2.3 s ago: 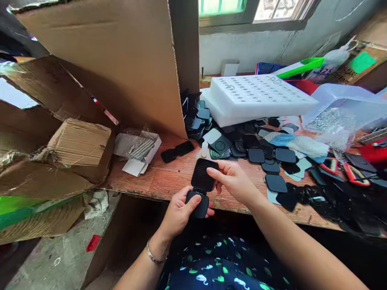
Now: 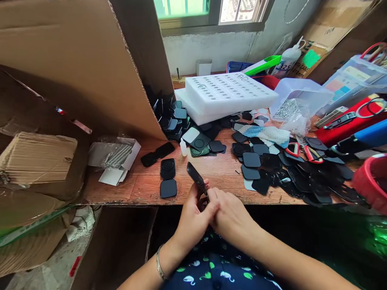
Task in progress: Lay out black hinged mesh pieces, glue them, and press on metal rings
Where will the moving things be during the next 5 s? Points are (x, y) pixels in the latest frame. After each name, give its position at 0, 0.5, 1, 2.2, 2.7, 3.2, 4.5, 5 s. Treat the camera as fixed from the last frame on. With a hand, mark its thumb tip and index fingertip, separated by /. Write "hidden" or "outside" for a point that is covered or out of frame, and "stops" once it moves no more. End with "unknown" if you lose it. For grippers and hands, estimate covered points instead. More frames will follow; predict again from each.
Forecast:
black hinged mesh piece: (199, 185) (204, 199) (198, 202) (185, 179) stops
black hinged mesh piece: hidden hidden hidden (215, 145) (211, 180) (215, 202) (203, 179) (206, 178)
left hand: (219, 199)/(211, 182) (211, 207)/(215, 208) (205, 206)/(209, 206) (187, 192)/(191, 174) (215, 192)/(218, 188) (220, 207)/(223, 207) (187, 192)/(189, 197) (199, 182)/(198, 172)
right hand: (207, 208)/(204, 201) (204, 182)/(206, 184) (196, 185)/(203, 189) (215, 154)/(212, 141) (220, 180)/(217, 188) (217, 189)/(214, 190) (200, 166)/(204, 166) (205, 164)/(209, 161)

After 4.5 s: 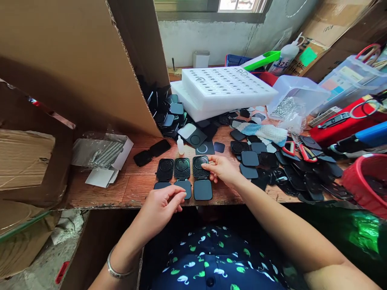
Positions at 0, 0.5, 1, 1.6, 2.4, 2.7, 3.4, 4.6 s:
black hinged mesh piece: (202, 179) (206, 178) (208, 183) (206, 183) (209, 187) (207, 187) (211, 189) (198, 179)
left hand: (187, 194)/(188, 199) (199, 183)/(197, 172) (214, 189)/(210, 198) (212, 190)/(207, 198) (216, 194)/(209, 206) (213, 193)/(207, 203) (213, 193)/(210, 204) (194, 189)/(199, 170)
right hand: (199, 166)/(203, 165) (204, 163)/(208, 160) (221, 184)/(226, 199) (237, 213)/(234, 225) (217, 183)/(222, 191) (228, 183)/(227, 189) (212, 174)/(217, 182) (210, 129)/(218, 131)

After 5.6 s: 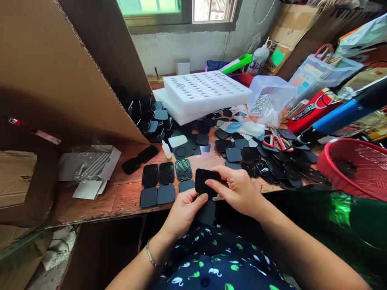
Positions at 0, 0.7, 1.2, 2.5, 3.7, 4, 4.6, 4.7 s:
black hinged mesh piece: (206, 197) (187, 189) (181, 187) (189, 170) (188, 175) stops
black hinged mesh piece: hidden hidden hidden hidden (199, 127) (188, 174) (198, 195) (193, 197)
left hand: (209, 194)/(212, 197) (208, 197)/(209, 204) (206, 197)/(207, 203) (191, 191)/(193, 172) (192, 195)/(194, 177) (189, 175)/(199, 174) (202, 198)/(202, 196) (198, 195)/(198, 195)
right hand: (207, 181)/(206, 181) (204, 174)/(204, 176) (203, 171)/(202, 174) (198, 183)/(192, 160) (209, 134)/(206, 131) (203, 193)/(190, 180) (202, 175)/(200, 169) (200, 185)/(193, 179)

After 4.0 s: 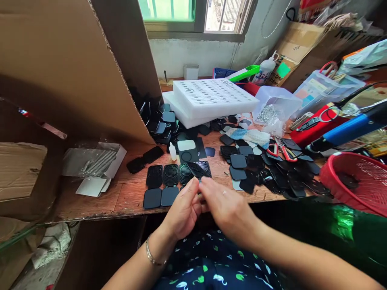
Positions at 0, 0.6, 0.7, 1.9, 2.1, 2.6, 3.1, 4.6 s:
black hinged mesh piece: (197, 177) (207, 199) (203, 201) (198, 202) (200, 202) (199, 203) (199, 195) (198, 192)
left hand: (200, 178)/(207, 178) (211, 203)/(209, 201) (207, 199)/(205, 199) (200, 205)/(202, 205) (202, 206)/(203, 207) (201, 211)/(203, 212) (201, 211)/(198, 225) (197, 201)/(200, 206)
right hand: (212, 197)/(199, 184) (212, 179)/(209, 173) (210, 189)/(205, 183) (209, 193)/(201, 189) (210, 180)/(207, 183) (206, 173)/(206, 180) (211, 168)/(211, 169) (214, 174)/(211, 171)

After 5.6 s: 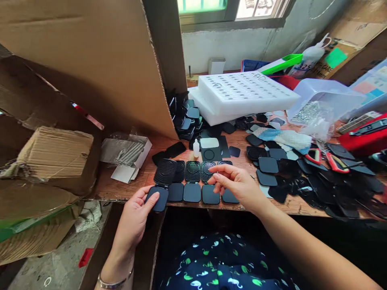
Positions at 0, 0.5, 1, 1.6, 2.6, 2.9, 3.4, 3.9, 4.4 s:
black hinged mesh piece: (161, 185) (159, 176) (205, 205) (241, 240) (234, 213) (229, 211) (169, 189) (156, 185) (159, 170)
left hand: (162, 193)/(159, 188) (163, 179)/(158, 178) (197, 207)/(195, 206) (252, 259)/(261, 269) (230, 221)/(229, 222) (229, 226)/(230, 230) (170, 193)/(163, 187) (158, 184)/(152, 184) (163, 170)/(155, 169)
right hand: (212, 175)/(209, 173) (221, 174)/(218, 174) (210, 179)/(205, 172) (225, 218)/(218, 228) (255, 208)/(257, 204) (240, 179)/(238, 179) (199, 180)/(195, 171) (177, 187)/(172, 174) (178, 187)/(173, 175)

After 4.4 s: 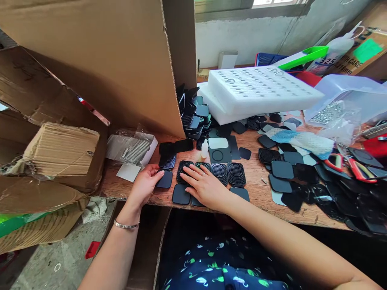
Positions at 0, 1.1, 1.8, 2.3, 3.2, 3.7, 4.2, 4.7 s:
black hinged mesh piece: (166, 170) (166, 178) (167, 182) stops
small white glue bottle: (204, 149) (204, 149) (204, 149) (204, 149) (177, 148) (257, 168) (259, 171) (256, 172)
left hand: (170, 171)/(162, 169) (190, 179)/(194, 164) (220, 202)/(221, 182) (234, 194)/(230, 196) (180, 149)/(182, 153) (246, 181)/(241, 169) (247, 210)/(245, 188) (247, 210)/(246, 188)
right hand: (186, 189)/(180, 176) (189, 198)/(196, 168) (216, 156)/(216, 143) (213, 151)/(210, 147) (233, 163)/(229, 166) (269, 166)/(260, 163) (253, 171)/(252, 169) (249, 171)/(249, 172)

